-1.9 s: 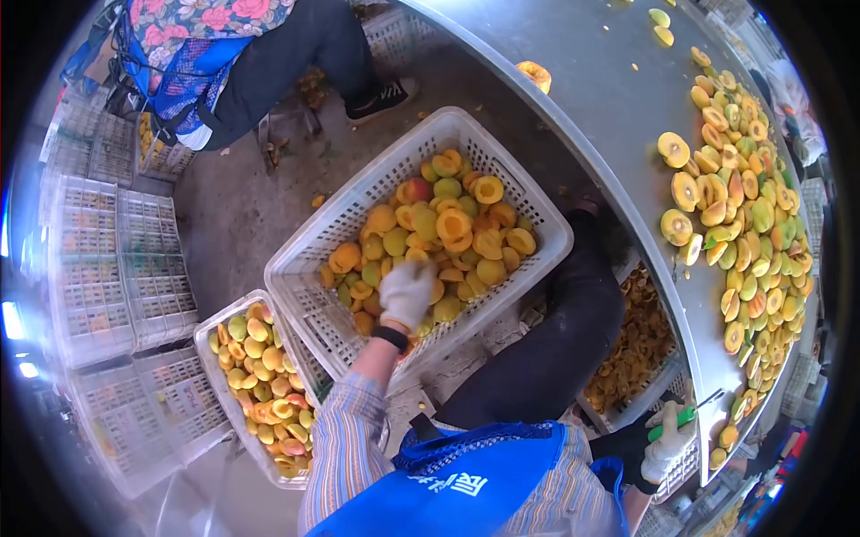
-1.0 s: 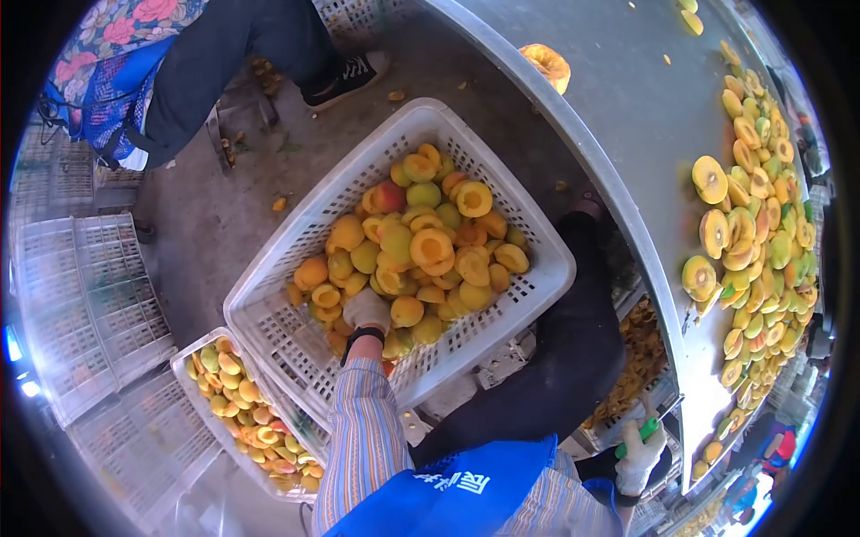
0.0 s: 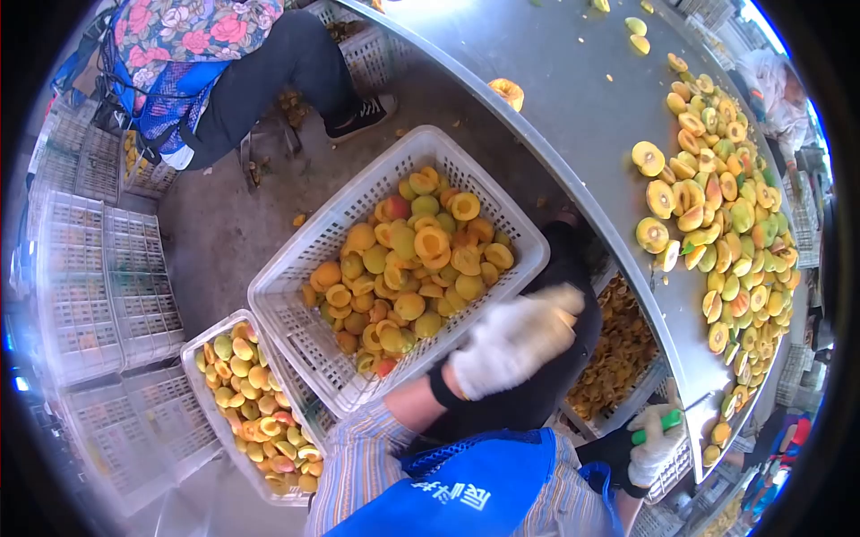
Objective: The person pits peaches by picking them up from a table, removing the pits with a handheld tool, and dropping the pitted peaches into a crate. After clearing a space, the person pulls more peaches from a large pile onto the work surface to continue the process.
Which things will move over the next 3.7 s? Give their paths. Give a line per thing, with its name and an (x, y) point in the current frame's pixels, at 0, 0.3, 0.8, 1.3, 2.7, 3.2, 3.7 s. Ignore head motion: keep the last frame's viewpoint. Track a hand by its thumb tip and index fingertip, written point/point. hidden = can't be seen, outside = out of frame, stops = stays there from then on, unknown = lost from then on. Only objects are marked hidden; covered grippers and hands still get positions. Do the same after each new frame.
green-handled pitting tool: (669, 422) (692, 438) (671, 428) (651, 422) (691, 410) hidden hidden
left hand: (558, 332)/(566, 304) (483, 224)/(465, 219) (365, 348)/(337, 306) (564, 283)/(550, 279) (779, 284)/(793, 264) unknown
right hand: (652, 414)/(661, 391) (681, 425)/(685, 409) (658, 417)/(656, 412) (634, 431)/(641, 422) (687, 425)/(688, 400) unknown

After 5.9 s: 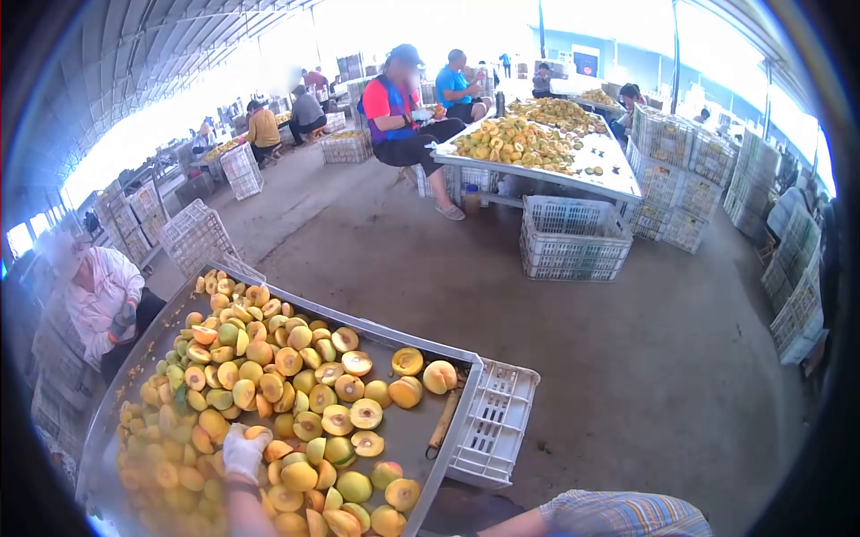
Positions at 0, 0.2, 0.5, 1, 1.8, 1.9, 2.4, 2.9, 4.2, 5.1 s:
orange peach half: hidden (213, 454) outside hidden outside outside outside outside outside outside

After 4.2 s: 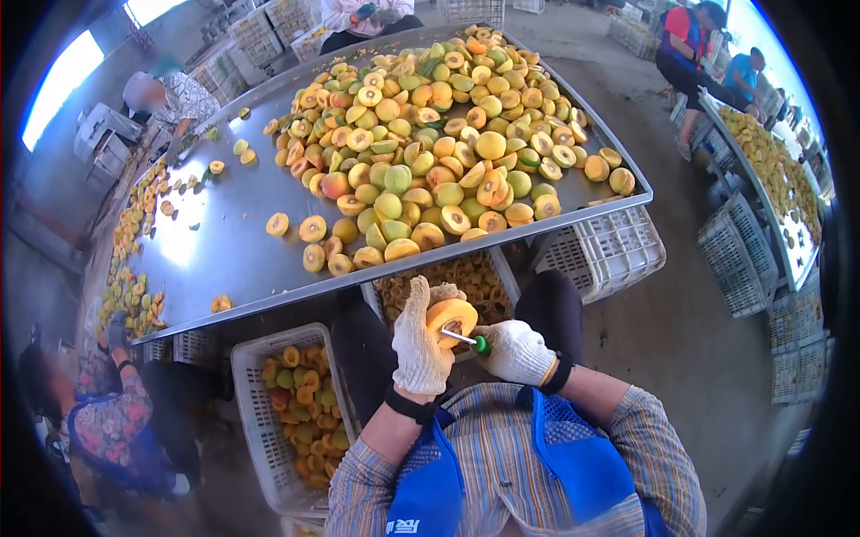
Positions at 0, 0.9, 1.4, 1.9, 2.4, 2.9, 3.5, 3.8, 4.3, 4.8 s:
green-handled pitting tool: (469, 341) (455, 361) (450, 323) (457, 327) (458, 331) (470, 314) (468, 317) (495, 287) (489, 300) (470, 330)
orange peach half: (450, 321) (440, 336) (345, 317) hidden hidden hidden hidden hidden hidden hidden
yellow peach half: (400, 251) (400, 251) (400, 251) (392, 240) (384, 229) (349, 238) (400, 303) (419, 311) (426, 308) (440, 314)
left hand: (410, 284)/(443, 289) (425, 283)/(452, 317) (304, 297)/(330, 299) (416, 249)/(398, 232) (418, 257)/(400, 240) (326, 232)/(351, 225) (363, 285)/(407, 272) (386, 287)/(426, 277) (392, 289)/(427, 274) (402, 294)/(434, 282)
right hand: (471, 355)/(471, 342) (443, 384)/(440, 363) (457, 352)/(458, 346) (458, 348)/(466, 337) (463, 352)/(468, 339) (464, 337)/(468, 320) (462, 338)/(464, 306) (468, 312)/(468, 284) (480, 323)/(479, 297) (473, 348)/(469, 326)

